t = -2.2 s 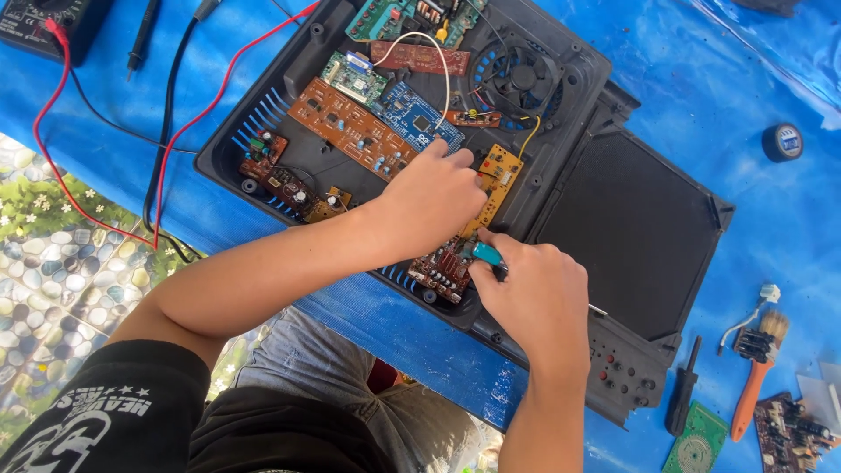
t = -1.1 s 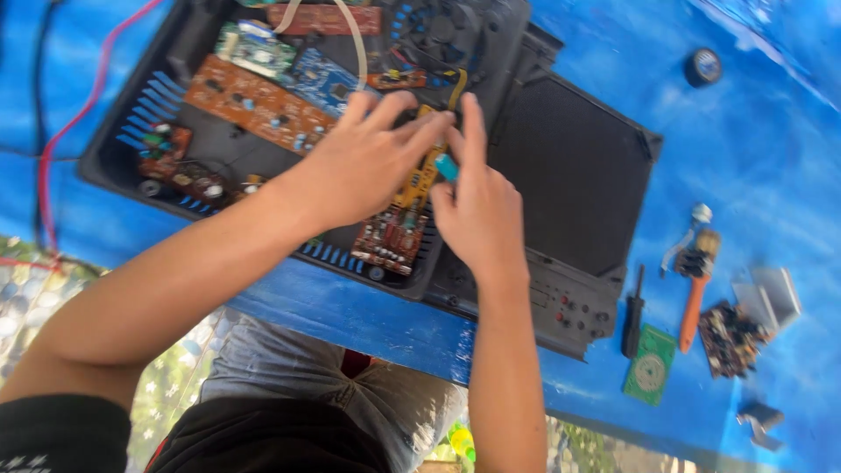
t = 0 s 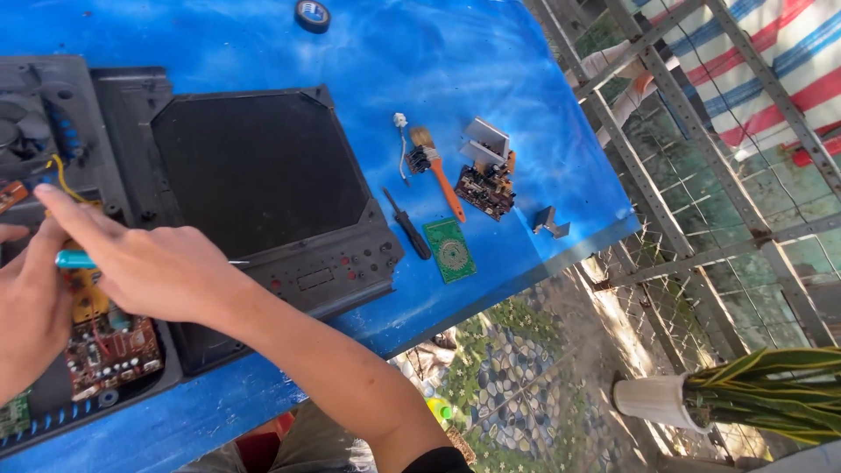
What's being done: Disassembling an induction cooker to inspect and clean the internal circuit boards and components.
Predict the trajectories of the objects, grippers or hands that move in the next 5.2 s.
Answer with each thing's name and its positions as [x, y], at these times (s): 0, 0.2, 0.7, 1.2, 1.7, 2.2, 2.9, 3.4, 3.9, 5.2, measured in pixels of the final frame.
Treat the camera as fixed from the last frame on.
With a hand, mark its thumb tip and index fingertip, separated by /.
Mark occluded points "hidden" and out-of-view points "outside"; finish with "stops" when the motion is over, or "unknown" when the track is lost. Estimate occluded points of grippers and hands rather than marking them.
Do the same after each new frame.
teal tester screwdriver: [87, 260] [88, 261] [94, 268] [129, 260] [169, 242] [165, 250] [179, 249] [173, 238] [133, 246] [132, 219]
left hand: [66, 269]/[77, 217] [53, 271]/[69, 216] [76, 287]/[62, 222] [65, 289]/[55, 224] [51, 275]/[69, 250] [80, 279]/[67, 293] [66, 280]/[11, 326] [184, 366]/[143, 347] [224, 420]/[209, 402] [282, 424]/[238, 408]
right hand: [109, 269]/[49, 194] [111, 270]/[50, 195] [110, 277]/[43, 196] [100, 263]/[72, 233] [125, 239]/[133, 254] [116, 243]/[126, 259] [136, 240]/[138, 239] [149, 252]/[168, 218] [133, 245]/[141, 191] [141, 213]/[141, 172]

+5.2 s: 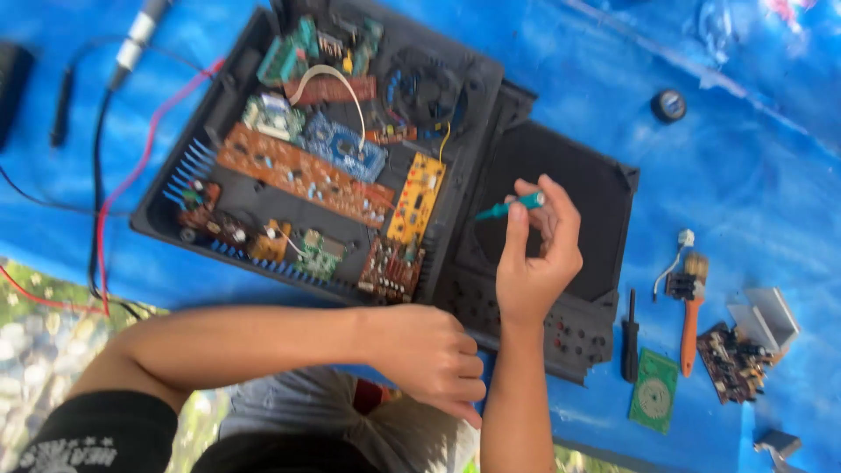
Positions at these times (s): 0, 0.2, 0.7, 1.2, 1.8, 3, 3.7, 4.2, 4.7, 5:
teal tester screwdriver: [510, 206] [512, 207] [516, 210] [517, 216] [526, 220] [516, 224] [540, 239] [568, 247] [542, 242] [538, 244]
right hand: [521, 207]/[543, 181] [523, 207]/[545, 178] [527, 209]/[549, 181] [528, 211]/[552, 182] [534, 215]/[552, 183] [527, 207]/[548, 185] [541, 218]/[571, 204] [575, 229]/[625, 208] [542, 222]/[575, 211] [535, 228]/[566, 217]

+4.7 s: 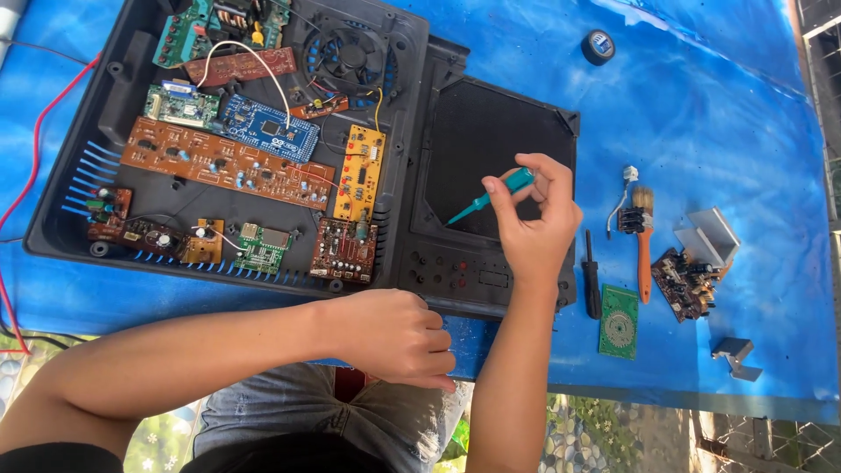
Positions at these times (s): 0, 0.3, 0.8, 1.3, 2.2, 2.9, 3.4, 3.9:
teal tester screwdriver: [490, 196] [486, 198] [476, 201] [464, 192] [441, 179] [474, 201] [444, 178] [438, 199]
right hand: [487, 175]/[518, 159] [481, 183]/[509, 166] [462, 182]/[483, 165] [460, 186]/[479, 143] [423, 177]/[451, 156] [470, 194]/[482, 149] [435, 174]/[442, 160] [421, 196]/[437, 188]

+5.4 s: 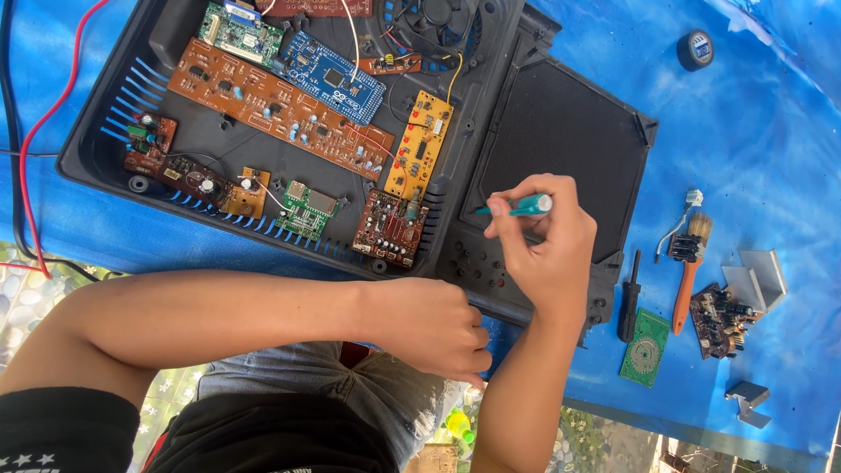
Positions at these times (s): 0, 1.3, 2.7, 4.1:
teal tester screwdriver: [514, 208] [537, 214] [560, 220] [529, 204]
right hand: [496, 199]/[515, 196] [532, 208]/[549, 188] [557, 212]/[575, 203] [519, 198]/[524, 192]

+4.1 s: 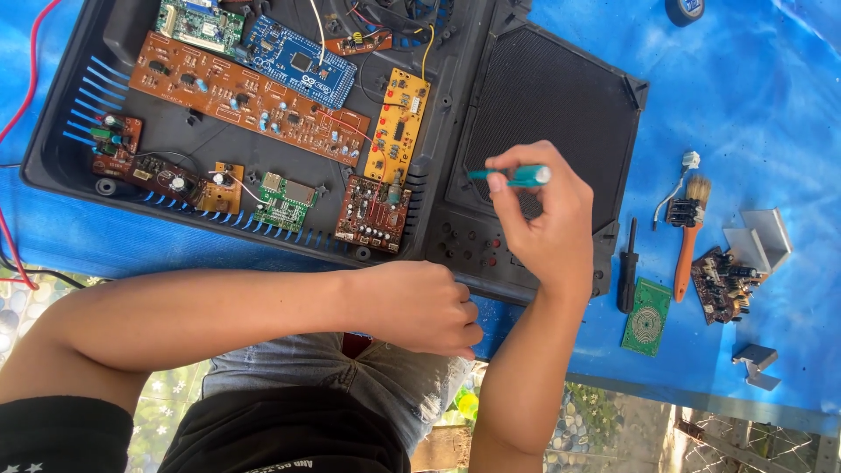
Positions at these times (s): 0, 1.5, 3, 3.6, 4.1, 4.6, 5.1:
teal tester screwdriver: [510, 176] [547, 192] [522, 175] [535, 174] [544, 174] [614, 179] [651, 246]
right hand: [499, 171]/[504, 165] [551, 190]/[558, 178] [512, 173]/[523, 160] [522, 169]/[534, 155] [531, 169]/[543, 156] [613, 172]/[614, 166] [665, 229]/[644, 234]

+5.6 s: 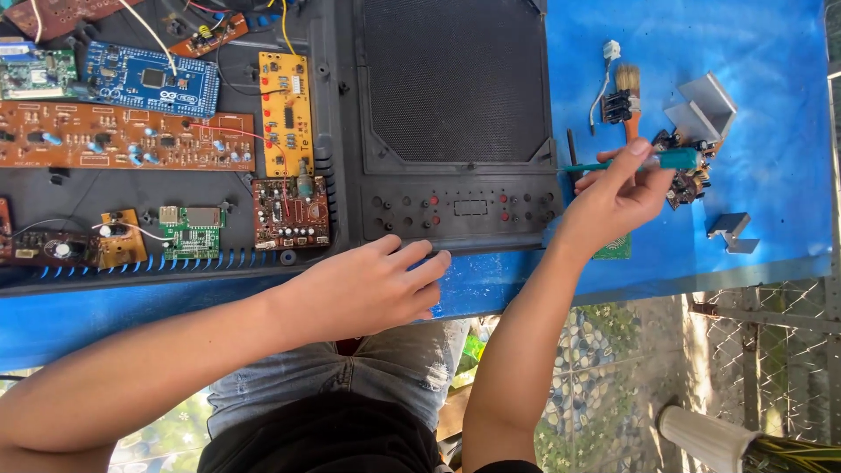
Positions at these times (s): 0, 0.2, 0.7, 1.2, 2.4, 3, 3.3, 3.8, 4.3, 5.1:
teal tester screwdriver: [628, 163] [626, 159] [625, 161] [596, 155] [563, 163] [537, 161] [544, 151] [521, 151] [536, 153] [503, 155]
right hand: [642, 149]/[621, 149] [640, 143]/[619, 144] [644, 149]/[621, 149] [607, 137]/[588, 145] [548, 150]/[549, 155] [511, 150]/[525, 156] [526, 137]/[532, 150] [497, 140]/[508, 151] [518, 137]/[515, 151] [488, 138]/[496, 150]

